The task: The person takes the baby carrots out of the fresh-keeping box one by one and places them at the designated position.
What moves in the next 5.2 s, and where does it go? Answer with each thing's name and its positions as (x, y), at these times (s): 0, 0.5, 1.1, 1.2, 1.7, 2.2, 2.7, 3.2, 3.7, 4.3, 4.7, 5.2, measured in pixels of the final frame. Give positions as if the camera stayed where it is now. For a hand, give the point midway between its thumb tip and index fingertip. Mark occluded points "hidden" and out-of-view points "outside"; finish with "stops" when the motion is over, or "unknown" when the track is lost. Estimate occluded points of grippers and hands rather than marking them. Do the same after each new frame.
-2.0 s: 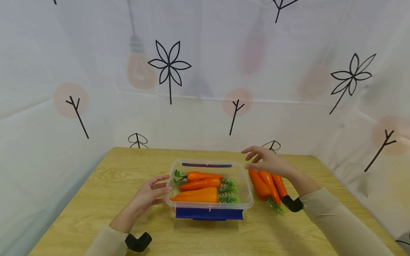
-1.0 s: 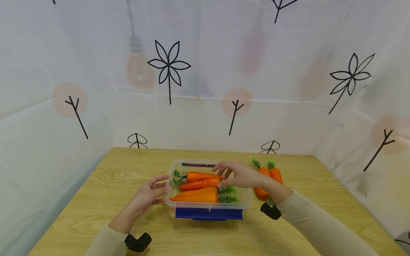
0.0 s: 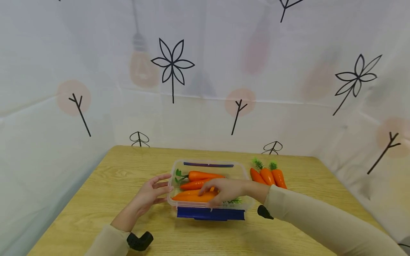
light orange toy carrot with feathery leaves: (202, 196) (203, 197) (212, 196) (217, 196) (229, 195) (246, 187) (264, 180) (280, 178) (291, 180) (297, 184) (295, 189) (294, 190)
right hand: (208, 202) (210, 200) (223, 196) (226, 197) (241, 196) (258, 188) (276, 183) (291, 181) (302, 182) (306, 187) (304, 190) (301, 193)

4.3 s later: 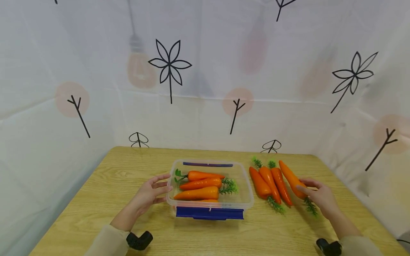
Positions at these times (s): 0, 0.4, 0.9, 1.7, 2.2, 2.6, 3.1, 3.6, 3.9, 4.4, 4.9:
right hand: (304, 184) (303, 188) (300, 190) (297, 169) (286, 160) (277, 158) (262, 158) (245, 159) (236, 159) (220, 164) (212, 175)

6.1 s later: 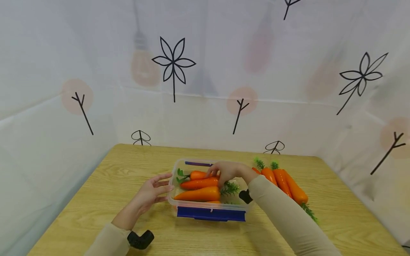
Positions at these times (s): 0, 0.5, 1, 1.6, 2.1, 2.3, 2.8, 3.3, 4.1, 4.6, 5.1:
dark orange toy carrot with feathery leaves: (205, 183) (203, 178) (211, 160) (234, 155) (251, 160) (260, 160) (279, 167) (297, 173) (310, 180) (306, 185) (305, 187)
right hand: (218, 184) (218, 178) (226, 165) (246, 163) (263, 168) (271, 169) (290, 176) (307, 181) (320, 187) (317, 191) (317, 193)

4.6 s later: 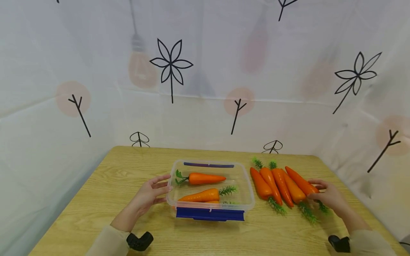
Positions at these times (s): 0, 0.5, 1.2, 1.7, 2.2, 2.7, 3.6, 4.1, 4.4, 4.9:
right hand: (314, 190) (314, 192) (314, 176) (302, 166) (285, 160) (265, 159) (231, 158) (215, 162) (210, 170) (210, 180)

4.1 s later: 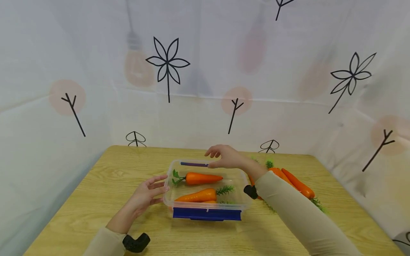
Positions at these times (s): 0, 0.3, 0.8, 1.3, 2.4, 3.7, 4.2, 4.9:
orange toy carrot with broad leaves: (201, 178) (201, 178) (201, 178) (203, 186) (212, 168) (251, 164) (266, 170) (293, 175)
right hand: (212, 162) (208, 170) (207, 180) (203, 184) (211, 165) (255, 156) (271, 159) (299, 165)

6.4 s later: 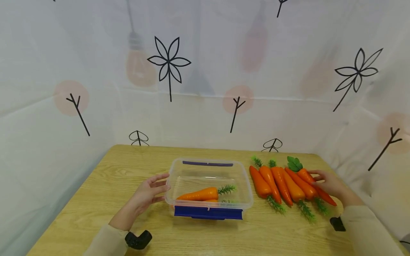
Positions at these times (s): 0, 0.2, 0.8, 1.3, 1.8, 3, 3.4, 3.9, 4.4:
right hand: (316, 180) (317, 181) (316, 167) (309, 158) (293, 153) (246, 153) (232, 155) (217, 160) (206, 174)

